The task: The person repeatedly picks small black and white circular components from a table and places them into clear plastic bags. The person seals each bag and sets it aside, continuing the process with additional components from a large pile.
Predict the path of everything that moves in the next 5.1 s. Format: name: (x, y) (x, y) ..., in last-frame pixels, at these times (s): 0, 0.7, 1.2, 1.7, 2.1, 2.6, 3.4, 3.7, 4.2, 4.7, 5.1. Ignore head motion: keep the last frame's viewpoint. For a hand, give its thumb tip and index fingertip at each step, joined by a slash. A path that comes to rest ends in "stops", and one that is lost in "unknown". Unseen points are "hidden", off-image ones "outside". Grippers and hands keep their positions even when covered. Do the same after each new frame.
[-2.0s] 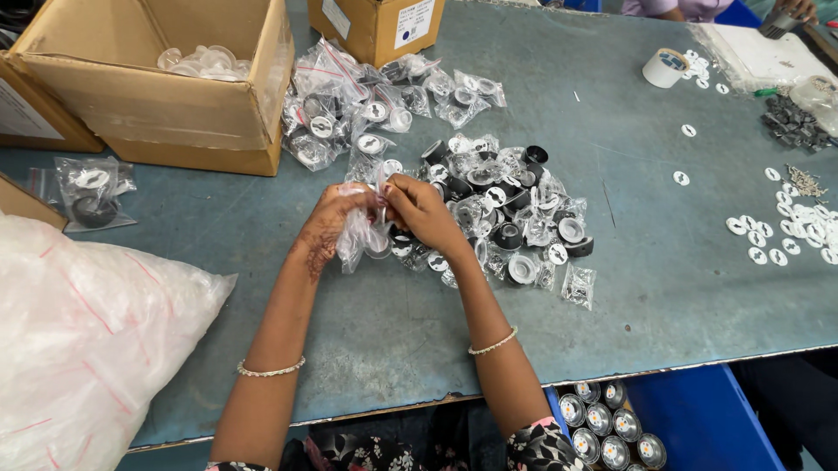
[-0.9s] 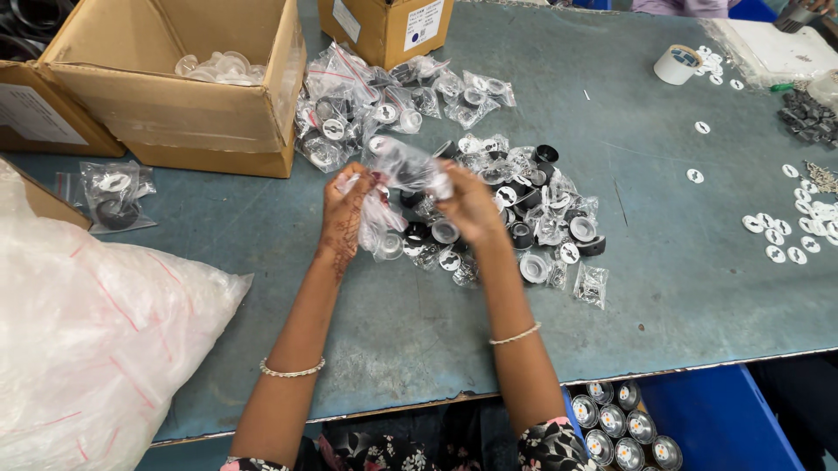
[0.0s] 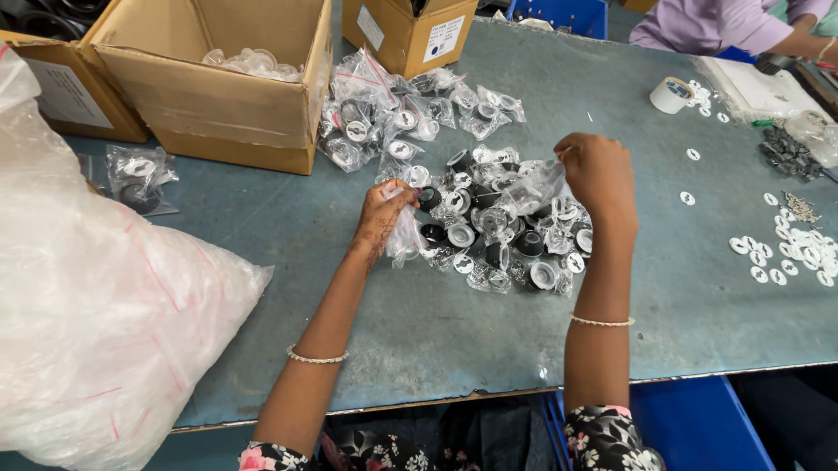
bunch of empty clear zip bags: (402, 229) (382, 204) (343, 181) (359, 227) (375, 230) (377, 236) (377, 243) (382, 235) (388, 237) (393, 240) (387, 243)
small zip bag of round parts: (534, 187) (396, 180) hidden hidden hidden hidden hidden hidden hidden hidden hidden
small zip bag of round parts: (398, 153) (391, 147) (386, 143) (412, 196) (424, 192) (405, 196) (408, 200) (407, 198) (409, 196) (415, 202) (415, 202)
left hand: (416, 195)/(414, 201) (377, 163)/(390, 165) (320, 160)/(322, 165) (391, 188)/(397, 187) (401, 196)/(404, 197) (402, 203)/(395, 206) (408, 214)/(402, 212) (405, 202)/(405, 209) (406, 199)/(408, 204) (409, 206)/(407, 213) (425, 208)/(415, 218)
right hand: (576, 146)/(563, 142) (419, 181)/(407, 174) (379, 161)/(388, 140) (429, 190)/(422, 151) (447, 185)/(443, 161) (412, 189)/(413, 206) (416, 195)/(417, 211) (420, 188)/(415, 206) (419, 187)/(419, 204) (424, 194)/(429, 210) (424, 193)/(429, 209)

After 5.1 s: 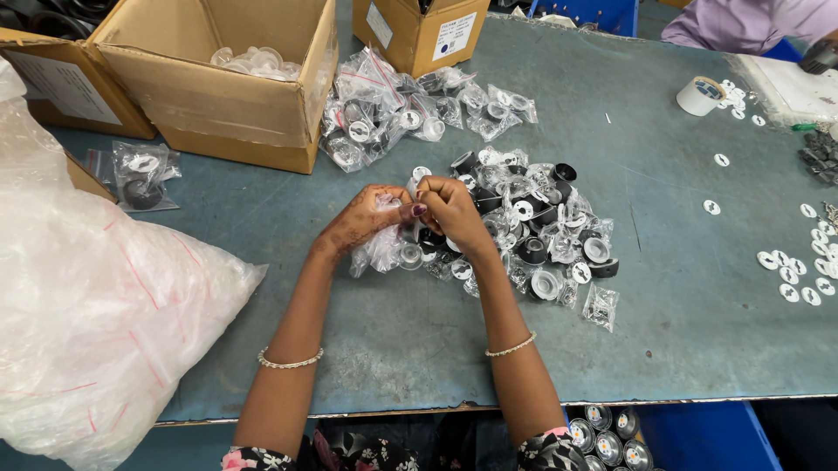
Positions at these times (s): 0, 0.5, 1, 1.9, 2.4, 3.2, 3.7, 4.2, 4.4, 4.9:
bunch of empty clear zip bags: (381, 245) (384, 235) (391, 228) (366, 214) (400, 236) (402, 237) (404, 237) (381, 207) (372, 200) (390, 210)
small zip bag of round parts: (412, 203) (407, 198) (405, 199) (398, 173) (536, 191) (540, 189) (574, 173) (387, 191) hidden hidden
handful of filled zip bags: (499, 111) (499, 111) (499, 111) (499, 111) (499, 111) (499, 111) (499, 111) (499, 111) (499, 111) (454, 113)
left hand: (420, 210)/(410, 220) (404, 196)/(393, 196) (407, 193)/(394, 197) (357, 169)/(356, 174) (412, 198)/(413, 205) (415, 202)/(417, 210) (418, 204)/(416, 215) (366, 166)/(383, 164) (351, 164)/(367, 166) (377, 175)/(391, 177)
right hand: (422, 194)/(426, 210) (414, 201)/(429, 207) (402, 199)/(410, 211) (430, 174)/(414, 178) (571, 164)/(565, 168) (594, 157)/(597, 161) (606, 181)/(604, 183) (408, 205)/(397, 191) (457, 111)/(472, 86) (429, 92)/(456, 80)

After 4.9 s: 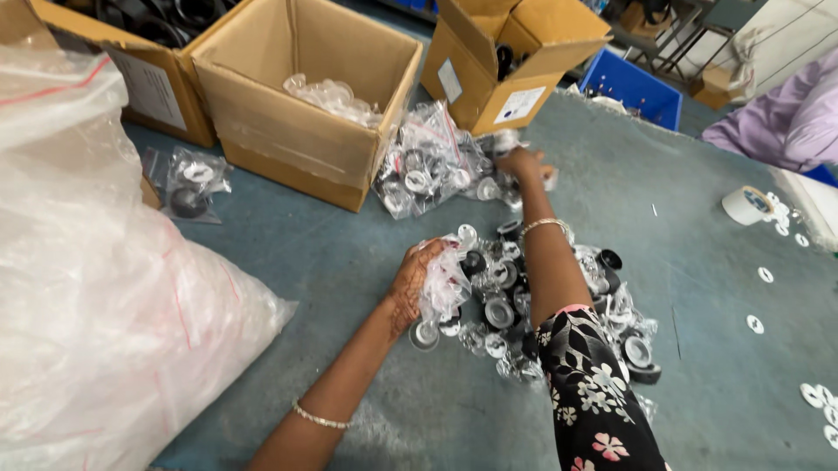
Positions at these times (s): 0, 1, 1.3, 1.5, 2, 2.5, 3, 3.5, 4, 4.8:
bunch of empty clear zip bags: (445, 279) (412, 276) (439, 297) (439, 296) (440, 312) (443, 319) (439, 310) (445, 295) (446, 298) (452, 303)
small zip bag of round parts: (508, 147) (494, 265) (490, 275) (499, 273) (499, 286) (474, 285) (468, 289) (465, 254) (524, 270) (532, 277)
handful of filled zip bags: (504, 181) (401, 213) stops
left hand: (439, 243)/(451, 246) (416, 233)/(421, 222) (456, 264)/(466, 255) (461, 265)/(464, 259) (474, 283)/(474, 280) (472, 285)/(472, 284) (464, 284)/(450, 278) (455, 258)/(447, 256) (459, 269)/(448, 264) (479, 270)/(469, 266)
right hand: (485, 159)/(511, 151) (505, 272)/(498, 256) (508, 271)/(503, 257) (522, 272)/(518, 261) (524, 274)/(516, 265) (482, 279)/(478, 290) (470, 283)/(471, 299) (486, 269)/(464, 273) (565, 263)/(555, 258) (580, 269)/(573, 267)

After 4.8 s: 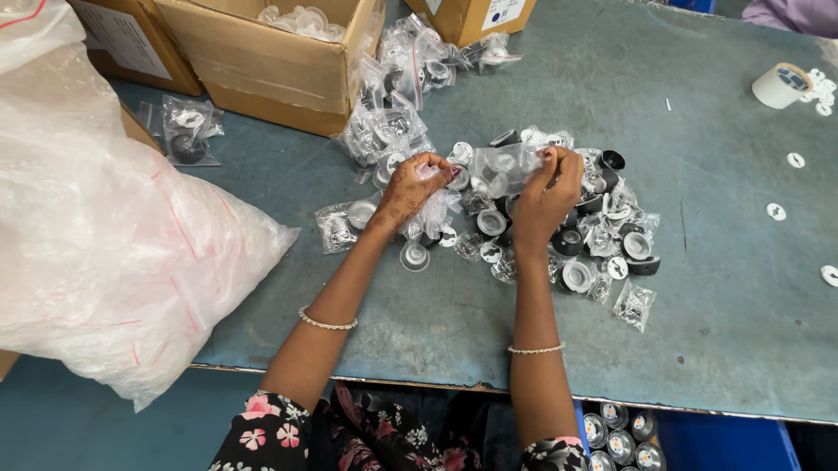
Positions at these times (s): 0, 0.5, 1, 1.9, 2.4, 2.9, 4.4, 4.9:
bunch of empty clear zip bags: (435, 209) (440, 228) (439, 218) (416, 181) (394, 182) (377, 173) (416, 211) (425, 218)
small zip bag of round parts: (504, 169) (501, 176) (475, 175) (430, 160) hidden hidden hidden hidden
small zip bag of round parts: (389, 169) (389, 169) (389, 169) hidden hidden (400, 191) (458, 190) (478, 169)
left hand: (457, 173)/(450, 172) (465, 197)/(470, 194) (458, 185)/(459, 178) (415, 142)/(420, 130) (378, 143)/(388, 147) (344, 118)/(362, 131) (439, 176)/(440, 177) (454, 183)/(454, 191)
right hand: (551, 152)/(546, 153) (547, 159)/(542, 154) (499, 154)/(488, 159) (441, 178)/(453, 140) (447, 191)/(449, 183) (415, 223)/(415, 175) (480, 190)/(480, 186) (502, 164)/(508, 160)

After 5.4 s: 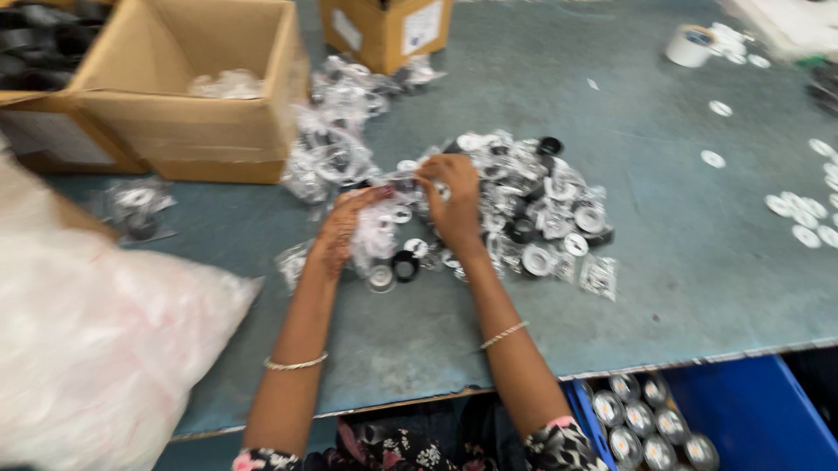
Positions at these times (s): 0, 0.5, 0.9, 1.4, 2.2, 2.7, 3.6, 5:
bunch of empty clear zip bags: (375, 229) (354, 235) (349, 245) (354, 226) (370, 211) (371, 216) (365, 226) (347, 218)
small zip bag of round parts: (409, 181) (376, 198) (381, 212) (376, 202) (466, 152) (455, 155) (449, 142) hidden
small zip bag of round parts: (292, 264) (292, 264) (292, 264) (292, 264) (292, 264) (292, 264) (292, 264) (397, 177)
left hand: (381, 189)/(387, 198) (370, 199)/(367, 201) (368, 205)/(368, 207) (339, 207)/(333, 204) (354, 174)/(357, 180) (358, 180)/(361, 185) (365, 185)/(367, 196) (373, 203)/(364, 189)
right hand: (416, 178)/(419, 172) (386, 209)/(390, 200) (390, 202)/(394, 218) (383, 221)/(402, 223) (490, 140)/(484, 138) (479, 123)/(479, 121) (474, 105)/(475, 106) (414, 168)/(397, 176)

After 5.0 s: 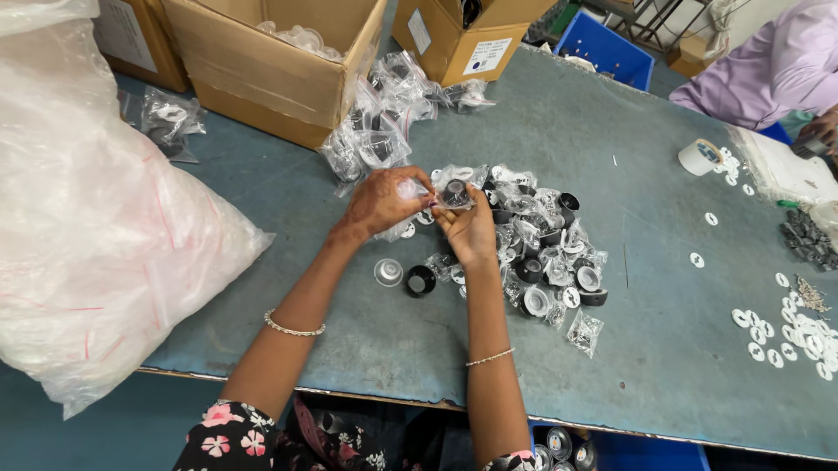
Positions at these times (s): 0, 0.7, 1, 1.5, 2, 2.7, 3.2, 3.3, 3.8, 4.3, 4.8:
bunch of empty clear zip bags: (403, 209) (410, 226) (409, 233) (402, 228) (392, 199) (397, 203) (406, 228) (411, 231) (407, 229) (412, 226) (414, 234)
small zip bag of round parts: (453, 188) (438, 178) (439, 185) (429, 199) (414, 196) (418, 157) (456, 208) (453, 206) (450, 213) (476, 197) (472, 197)
left hand: (433, 204)/(428, 189) (431, 201)/(429, 199) (429, 204)/(433, 207) (417, 192)/(420, 201) (399, 172)/(389, 174) (402, 158)/(406, 165) (420, 194)/(419, 200) (423, 196)/(421, 203) (414, 192)/(412, 201) (419, 193)/(419, 199) (435, 204)/(445, 192)
right hand: (472, 186)/(452, 187) (457, 178)/(450, 205) (441, 193)/(438, 209) (437, 197)/(434, 214) (427, 210)/(437, 228) (440, 192)/(420, 190) (510, 185)/(495, 183) (494, 185)/(481, 182) (473, 194)/(475, 194) (503, 177)/(504, 182) (511, 181)/(508, 185)

